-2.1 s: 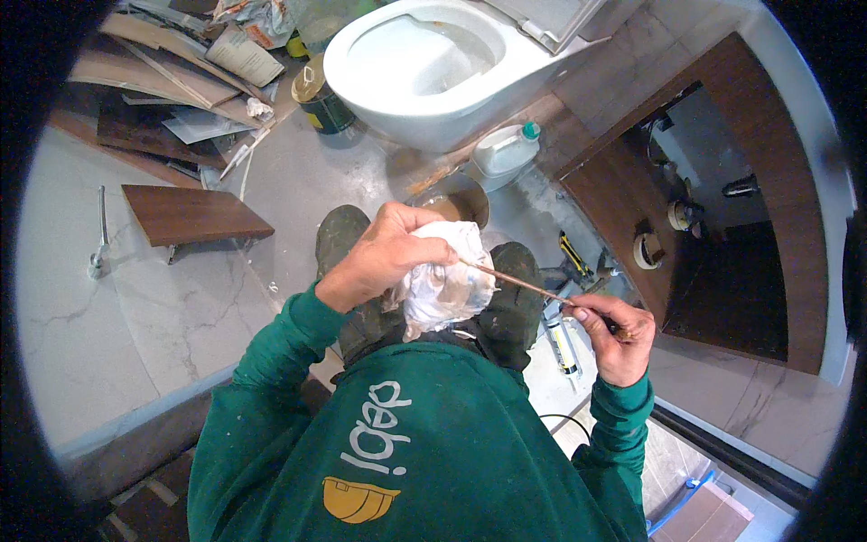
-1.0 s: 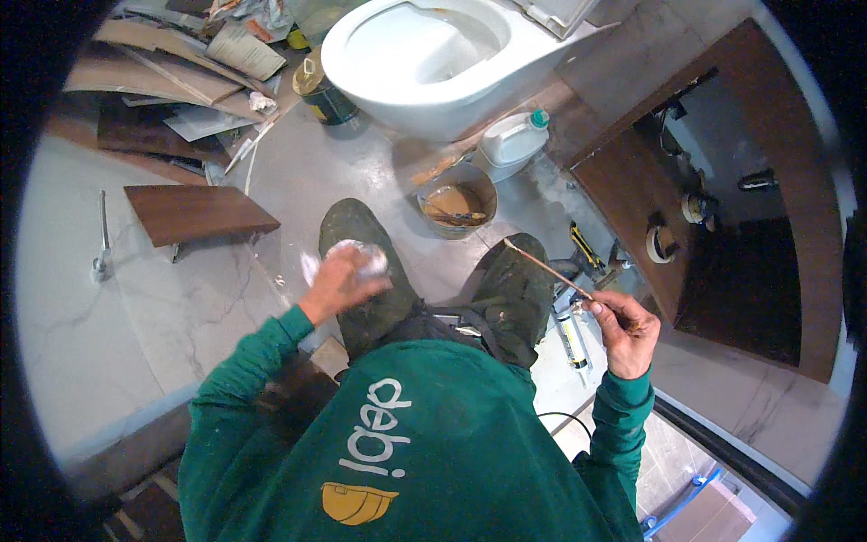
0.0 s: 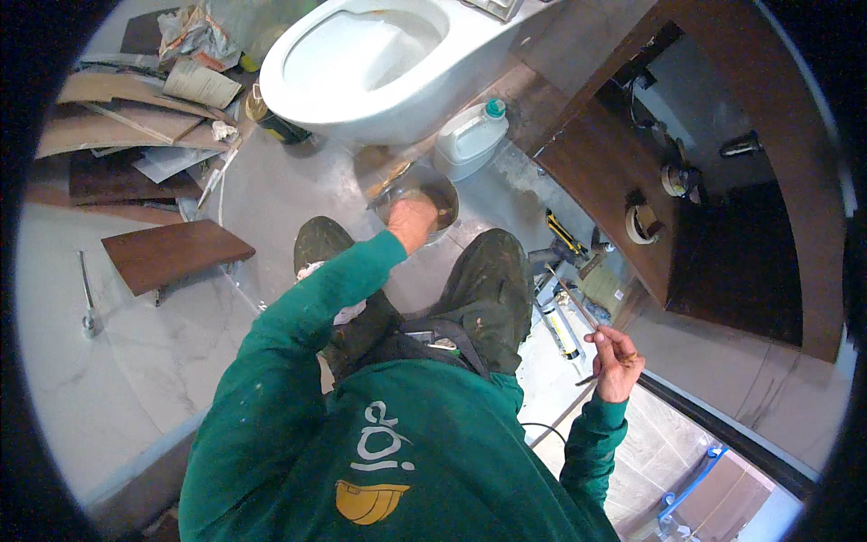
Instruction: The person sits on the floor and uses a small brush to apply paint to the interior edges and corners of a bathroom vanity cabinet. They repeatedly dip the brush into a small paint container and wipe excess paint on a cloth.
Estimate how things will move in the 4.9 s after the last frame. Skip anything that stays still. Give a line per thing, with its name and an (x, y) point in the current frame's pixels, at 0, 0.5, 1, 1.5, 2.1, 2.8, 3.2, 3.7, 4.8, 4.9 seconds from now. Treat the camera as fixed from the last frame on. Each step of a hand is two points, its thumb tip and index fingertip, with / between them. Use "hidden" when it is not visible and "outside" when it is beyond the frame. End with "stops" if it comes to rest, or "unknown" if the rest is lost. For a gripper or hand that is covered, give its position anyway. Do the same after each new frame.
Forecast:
stained white cloth: (339, 298) (339, 298) (339, 298) (339, 298) (339, 298) (339, 298) (339, 298) (320, 285) (401, 243) (388, 236)
thin dark-handled paintbrush: (583, 312) (558, 287) (576, 291) (577, 304) (582, 272) (577, 278) (571, 287) (569, 282) (553, 298) (554, 299)
thicker light wooden paintbrush: hidden (374, 246) (363, 259) (369, 249) (347, 236) (526, 295) (495, 242) (482, 253) (458, 313) (451, 312)
left hand: (423, 226)/(421, 218) (353, 274)/(347, 269) (345, 286)/(339, 280) (339, 270)/(335, 268) (346, 298)/(345, 297) (446, 311)/(443, 305) (381, 290)/(367, 281) (319, 276)/(306, 275) (379, 208)/(391, 204) (364, 198)/(378, 194)
right hand: (600, 333)/(600, 329) (585, 312)/(584, 306) (588, 311)/(588, 306) (576, 309)/(573, 306) (566, 283)/(574, 289) (512, 291)/(509, 282) (494, 284)/(493, 281) (496, 295)/(497, 290) (479, 353)/(471, 345) (482, 356)/(473, 348)

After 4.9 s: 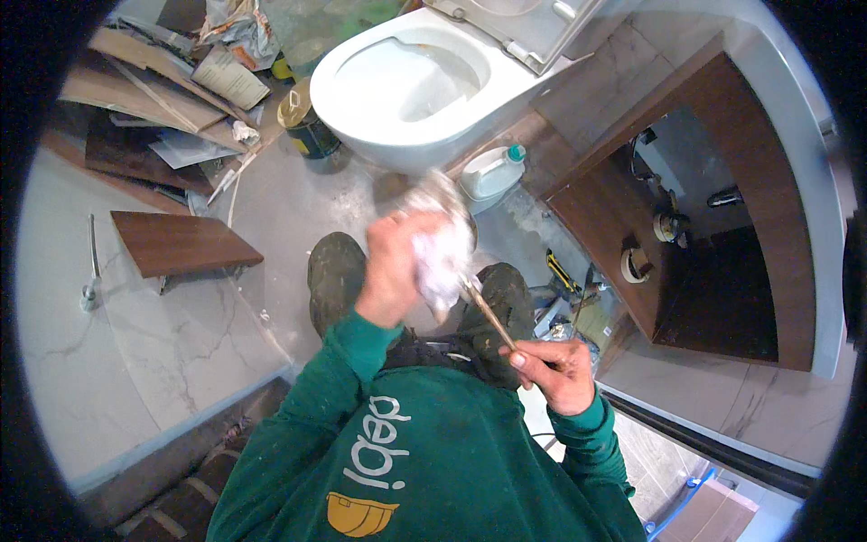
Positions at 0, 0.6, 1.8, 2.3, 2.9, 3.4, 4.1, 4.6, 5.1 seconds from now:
stained white cloth: (443, 247) (472, 268) (461, 283) (445, 276) (388, 269) (412, 306) (426, 307) (402, 284) (382, 280)
thin dark-handled paintbrush: (580, 309) (576, 303) (576, 307) (577, 307) (574, 317) hidden hidden hidden (624, 335)
thicker light wooden paintbrush: (492, 318) (518, 319) (517, 319) (506, 317) (515, 305) (507, 337) (527, 338) (530, 329) (516, 325)
left hand: (427, 210)/(438, 209) (458, 251)/(474, 232) (473, 267)/(478, 242) (444, 259)/(448, 236) (366, 238)/(386, 226) (419, 276)/(428, 262) (447, 289)/(457, 279) (413, 264)/(422, 254) (393, 266)/(399, 253)
right hand: (519, 356)/(508, 352) (539, 351)/(520, 359) (532, 350)/(520, 348) (523, 347)/(517, 338) (554, 354)/(544, 352) (549, 369)/(545, 356) (560, 367)/(560, 353) (567, 365)/(568, 349) (561, 360)/(559, 343)

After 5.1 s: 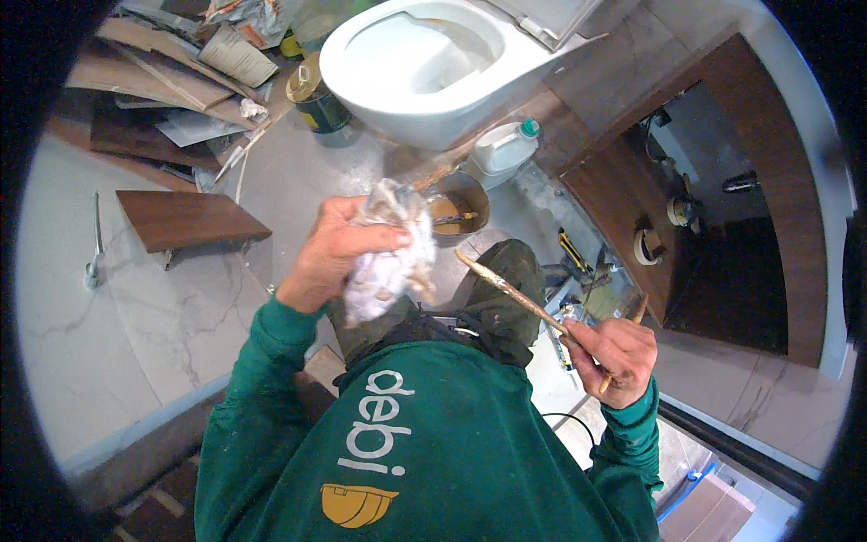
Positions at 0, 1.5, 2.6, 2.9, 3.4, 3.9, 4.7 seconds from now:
stained white cloth: (390, 255) (313, 289) stops
thin dark-handled paintbrush: (638, 318) (631, 326) (595, 332) (589, 332) (593, 307) hidden hidden
thicker light wooden paintbrush: (527, 304) (537, 300) (595, 321) (579, 314) (598, 326) (614, 321) (560, 293)
left hand: (401, 239)/(408, 227) (476, 255)/(483, 238) (387, 253)/(385, 246) (343, 267)/(338, 262) (338, 283)/(330, 275) (343, 281)/(332, 271) (455, 237)/(444, 193)
right hand: (573, 342)/(572, 324) (568, 340)/(572, 323) (590, 354)/(593, 349) (579, 345)/(581, 344) (596, 320)/(598, 326) (616, 323)/(613, 322) (562, 324)/(567, 303)

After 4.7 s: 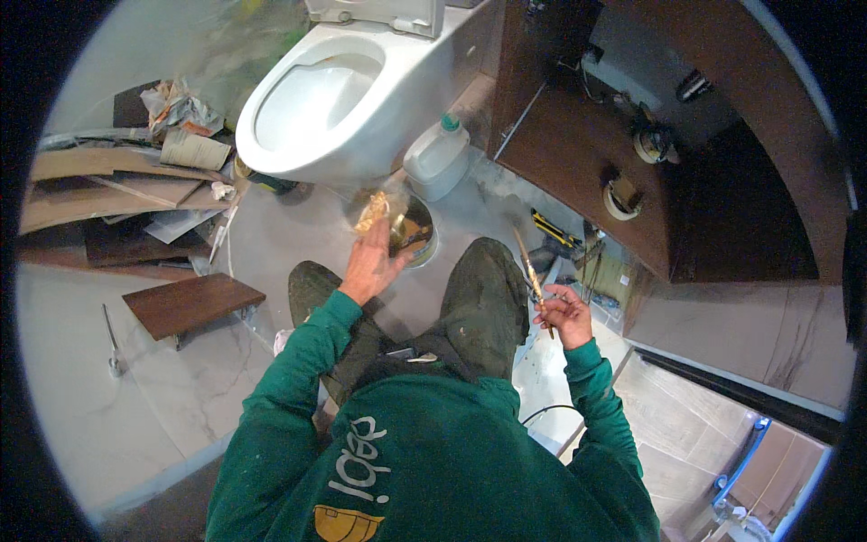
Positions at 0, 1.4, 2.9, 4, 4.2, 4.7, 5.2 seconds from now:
thicker light wooden paintbrush: (534, 280) (393, 238) (396, 243) (470, 218) (484, 208) (504, 191) (489, 171)
open metal paint can: (410, 233) (403, 235) (397, 226) (468, 204) (481, 201) (502, 198) (493, 195)
paint-stained round metal lid: (377, 210) (392, 224) (394, 217) (469, 191) (482, 190) (504, 182) (489, 180)
left hand: (405, 257)/(384, 218) (380, 246)/(357, 231) (377, 226)/(372, 223) (452, 201)/(442, 191) (468, 202)/(458, 191) (492, 201)/(476, 165) (474, 195)/(453, 162)
right hand: (545, 313)/(545, 290) (410, 249)/(420, 238) (406, 239)/(431, 222) (474, 218)/(500, 209) (488, 215)/(512, 206) (505, 200)/(534, 202) (486, 193)/(514, 201)

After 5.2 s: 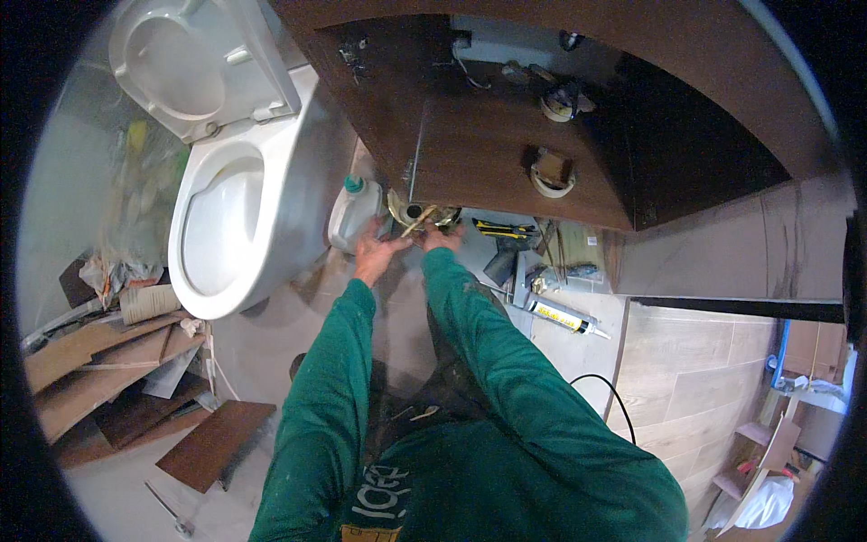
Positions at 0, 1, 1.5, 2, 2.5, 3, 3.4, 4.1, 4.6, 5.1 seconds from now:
thin dark-handled paintbrush: hidden (556, 242) (553, 243) (570, 271) (591, 172) (580, 161) (579, 164) (590, 176) (593, 184) (582, 219)
left hand: (409, 241)/(376, 216) (309, 393)/(298, 381) (319, 413)/(309, 404) (330, 408)/(319, 398) (328, 403)/(316, 392) (322, 406)/(311, 396) (329, 403)/(319, 394) (331, 404)/(321, 396) (332, 402)/(321, 393) (331, 408)/(321, 401)
right hand: (424, 223)/(453, 216) (535, 257)/(541, 257) (545, 259)/(551, 258) (572, 274)/(574, 266) (596, 178)/(605, 174) (585, 165)/(592, 164) (580, 167)/(591, 166) (597, 185)/(599, 179) (604, 197)/(602, 186) (591, 220)/(586, 210)

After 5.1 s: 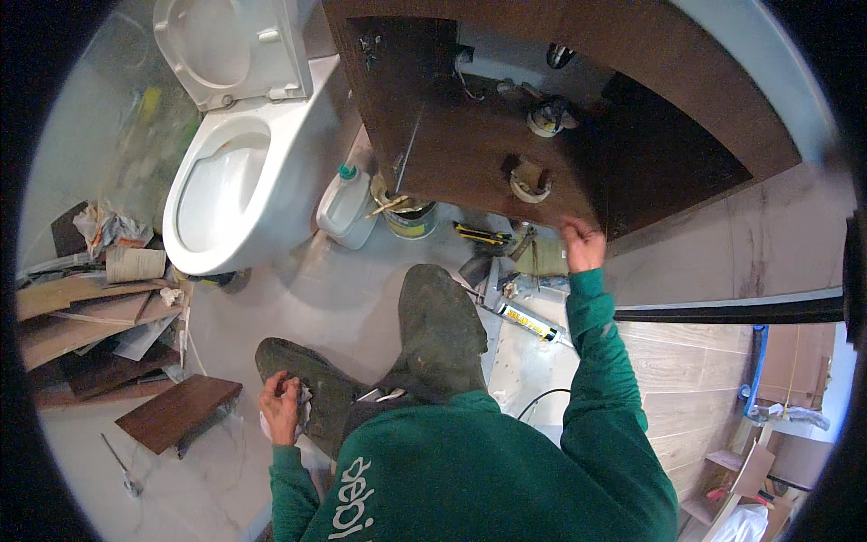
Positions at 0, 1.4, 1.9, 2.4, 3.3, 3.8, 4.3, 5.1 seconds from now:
thin dark-handled paintbrush: (555, 224) (436, 187) (425, 193) (434, 183) (427, 184) (421, 200) (425, 184) (426, 186)
right hand: (563, 224)/(559, 216) (452, 198)/(452, 194) (448, 195)/(444, 191) (453, 193)/(450, 190) (446, 194)/(444, 191) (444, 196)/(441, 194) (445, 191)/(445, 188) (445, 189)/(445, 188)

